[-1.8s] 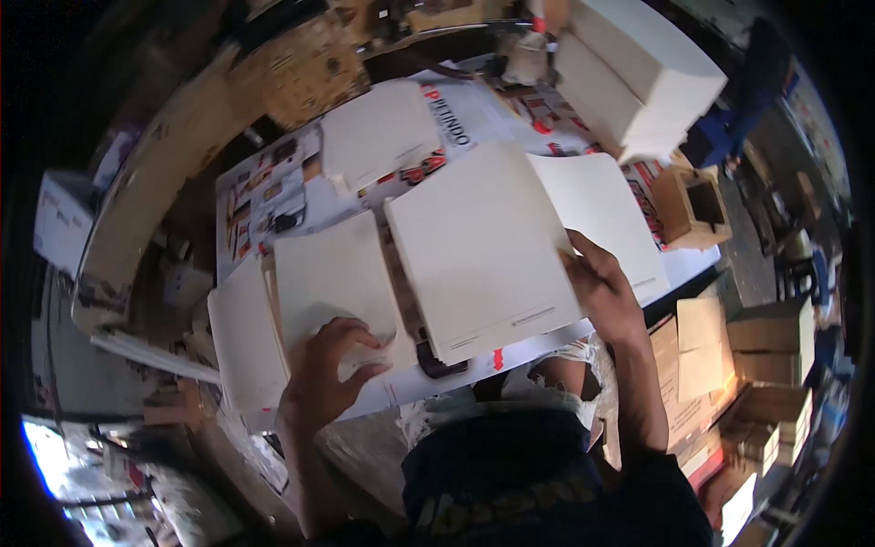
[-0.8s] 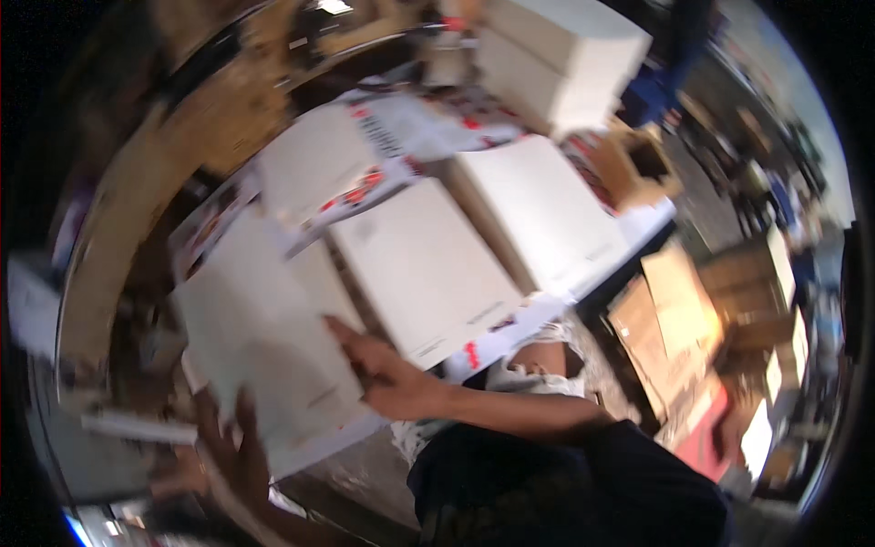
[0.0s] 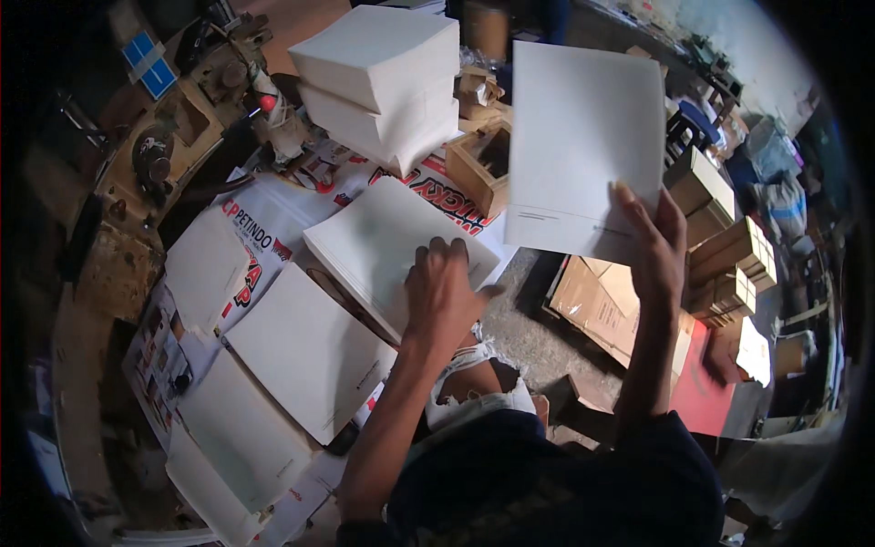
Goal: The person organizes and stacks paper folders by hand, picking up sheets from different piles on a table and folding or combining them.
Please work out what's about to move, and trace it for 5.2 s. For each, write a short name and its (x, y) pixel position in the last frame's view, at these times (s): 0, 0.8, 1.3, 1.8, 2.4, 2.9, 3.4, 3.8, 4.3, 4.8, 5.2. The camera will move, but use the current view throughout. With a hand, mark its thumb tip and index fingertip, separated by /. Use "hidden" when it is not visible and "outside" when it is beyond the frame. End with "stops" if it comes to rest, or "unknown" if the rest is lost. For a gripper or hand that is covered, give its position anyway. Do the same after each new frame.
bundle of cream paper sheets: (585, 150) (417, 245) (349, 278) (314, 344) (249, 414) (221, 469) (199, 475) (207, 496) stops
bundle of cream paper sheets: hidden hidden hidden hidden hidden hidden (309, 313) (393, 257) (398, 241) (306, 330) (308, 345)
left hand: (475, 269)/(459, 254) (372, 377)/(359, 376) (302, 467)/(269, 452) (273, 476)/(263, 471) (232, 484)/(217, 472) (211, 514)/(197, 505) (203, 454)/(181, 441) (377, 370)/(354, 362) (303, 393)/(304, 392) (315, 465)/(278, 445) (268, 470)/(268, 481)
right hand: (626, 194)/(624, 176) (464, 218)/(450, 212) (402, 279)/(386, 250) (347, 334)/(342, 311) (270, 429)/(253, 394) (274, 486)/(234, 461) (381, 507)/(367, 471) (446, 233)/(448, 206) (455, 216)/(452, 193) (353, 289)/(347, 262) (336, 311)/(334, 292)

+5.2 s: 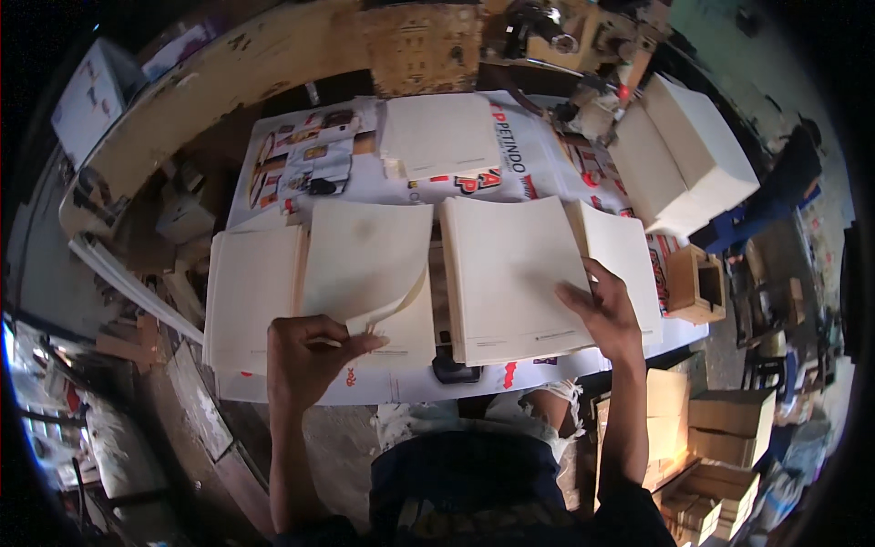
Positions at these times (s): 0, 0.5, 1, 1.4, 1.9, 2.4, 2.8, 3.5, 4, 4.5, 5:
bundle of cream paper sheets: (520, 278) (407, 271) (356, 279) (287, 283) (265, 243) (752, 298) (756, 322) (695, 302) (664, 287) (624, 288) (541, 282)
left hand: (363, 337)/(347, 345) (244, 322)/(246, 302) (286, 319)/(266, 271) (284, 307)/(264, 272) (226, 301)/(199, 277) (624, 290)/(619, 281) (640, 348)/(627, 316) (651, 315)/(628, 321) (602, 348)/(594, 314) (530, 336)/(516, 326) (441, 369)/(429, 292)
right hand: (571, 278)/(566, 261) (458, 298)/(470, 249) (422, 316)/(419, 245) (449, 321)/(443, 275) (514, 336)/(510, 308) (743, 353)/(745, 333) (758, 364)/(765, 350) (722, 339)/(730, 326) (691, 320)/(702, 301) (674, 301)/(661, 292) (607, 308)/(607, 283)

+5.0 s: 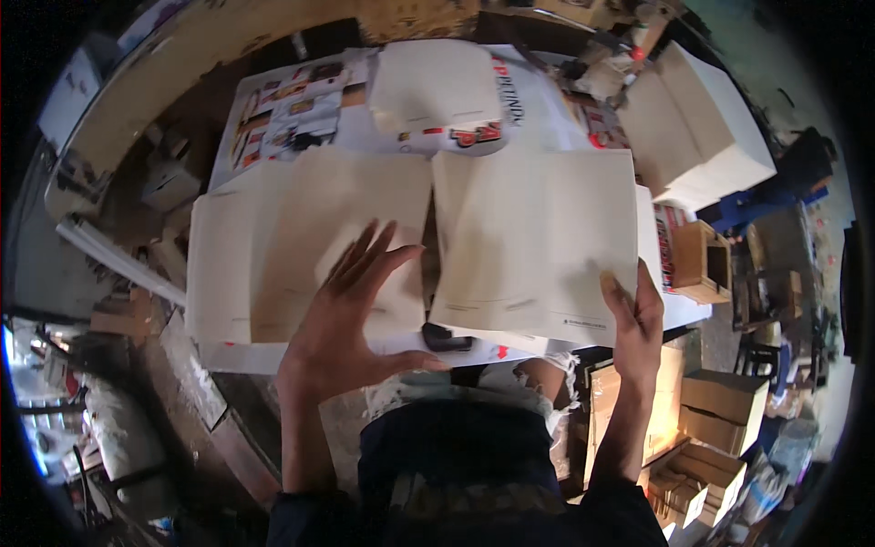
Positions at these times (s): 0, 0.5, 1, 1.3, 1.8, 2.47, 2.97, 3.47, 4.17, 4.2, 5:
bundle of cream paper sheets: (540, 246) (502, 261) (435, 236) (348, 253) (215, 241) (256, 256) (256, 256) (256, 256) hidden hidden hidden
bundle of cream paper sheets: hidden hidden hidden (621, 246) (621, 246) (621, 246) (619, 254) (523, 235) (482, 230) (461, 231) (309, 225)
left hand: (428, 340)/(414, 254) (358, 317)/(336, 323) (208, 323)/(204, 300) (316, 291)/(282, 255) (183, 264)/(172, 248) (394, 243)/(394, 211) (498, 287)/(489, 284) (368, 341)/(363, 298) (216, 308)/(223, 296) (196, 316)/(207, 298) (282, 286)/(227, 221)
right hand: (611, 278)/(612, 252) (549, 301)/(562, 267) (501, 283)/(518, 239) (417, 283)/(422, 237) (385, 335)/(377, 265) (650, 281)/(671, 266) (655, 290)/(663, 276) (589, 277)/(590, 242) (543, 280)/(546, 237) (523, 286)/(531, 236) (479, 283)/(455, 217)

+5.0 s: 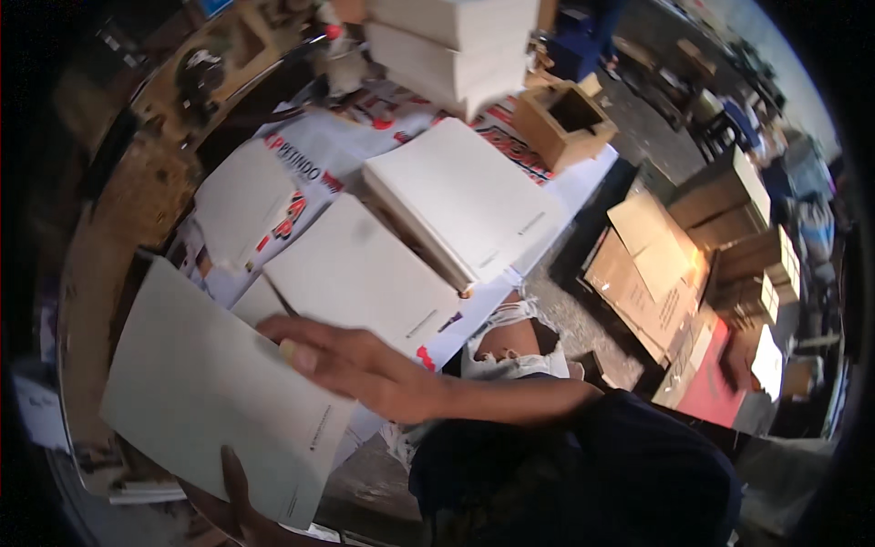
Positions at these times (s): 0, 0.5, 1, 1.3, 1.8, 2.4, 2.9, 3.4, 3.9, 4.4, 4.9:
bundle of cream paper sheets: (226, 394) (612, 123) (577, 172) (474, 183) (480, 179) (391, 276) (363, 265) (281, 380) (234, 426) (221, 438) (221, 438)
bundle of cream paper sheets: hidden hidden hidden hidden hidden hidden hidden (442, 203) (442, 203) (482, 198) (477, 187)
left hand: (231, 446)/(184, 427) (523, 231)/(503, 214) (475, 222)/(460, 236) (436, 335)/(410, 310) (381, 335)/(372, 328) (335, 433)/(305, 413) (258, 453)/(255, 454) (244, 439)/(231, 433) (225, 460)/(207, 462) (404, 325)/(386, 311) (385, 343)/(382, 345)
right hand: (305, 371)/(277, 328) (668, 169)/(658, 149) (631, 182)/(635, 170) (545, 177)/(532, 162) (534, 179)/(521, 158) (439, 254)/(442, 225) (416, 283)/(414, 241) (324, 405)/(292, 371) (399, 328)/(374, 309) (544, 203)/(549, 176) (546, 184)/(544, 160)

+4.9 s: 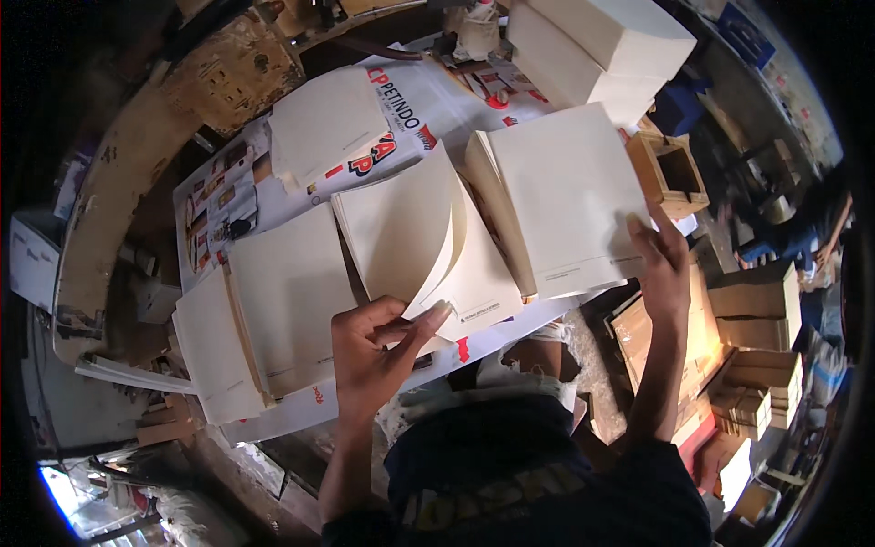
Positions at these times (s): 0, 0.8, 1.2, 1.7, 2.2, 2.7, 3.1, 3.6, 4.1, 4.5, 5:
bundle of cream paper sheets: (567, 198) (441, 251) (429, 231) (280, 320) (270, 304) (292, 298) (290, 305) (287, 324) (455, 250) (731, 209) (612, 201)
left hand: (433, 316)/(428, 317) (338, 377)/(313, 353) (245, 368)/(255, 380) (254, 361)/(238, 346) (196, 358)/(190, 334) (210, 376)/(216, 332) (217, 366)/(225, 338) (246, 362)/(238, 332) (355, 283)/(338, 244) (612, 259)/(599, 236) (528, 303)/(505, 257)
right hand: (632, 223)/(635, 200) (520, 247)/(526, 218) (502, 256)/(506, 221) (337, 359)/(331, 305) (371, 367)/(339, 299) (425, 355)/(381, 292) (428, 361)/(381, 306) (429, 366)/(392, 309) (550, 309)/(545, 263) (759, 273)/(766, 255) (661, 234)/(662, 210)

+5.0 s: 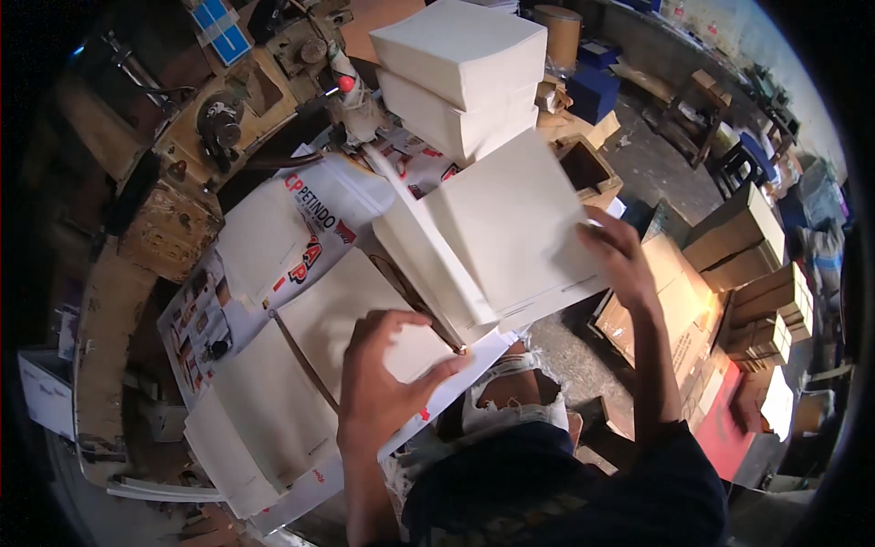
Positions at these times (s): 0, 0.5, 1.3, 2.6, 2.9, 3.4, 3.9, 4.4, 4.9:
bundle of cream paper sheets: (520, 230) (468, 256) (394, 340) (220, 433) (229, 451) stops
bundle of cream paper sheets: hidden hidden (447, 261) (447, 261) (447, 261) (470, 250) (442, 268) (369, 341) (276, 378)
left hand: (454, 360)/(421, 326) (387, 379)/(381, 383) (341, 454)/(306, 418) (207, 477)/(189, 465) (219, 480)/(199, 477) (419, 379)/(399, 360) (319, 423)/(307, 408) (285, 444)/(284, 446) (238, 479)/(225, 457)
right hand: (583, 238)/(580, 212) (517, 237)/(521, 229) (431, 323)/(438, 289) (307, 470)/(270, 423) (398, 389)/(373, 364) (531, 271)/(542, 234) (509, 276)/(505, 249) (433, 329)/(426, 308) (331, 416)/(318, 377)

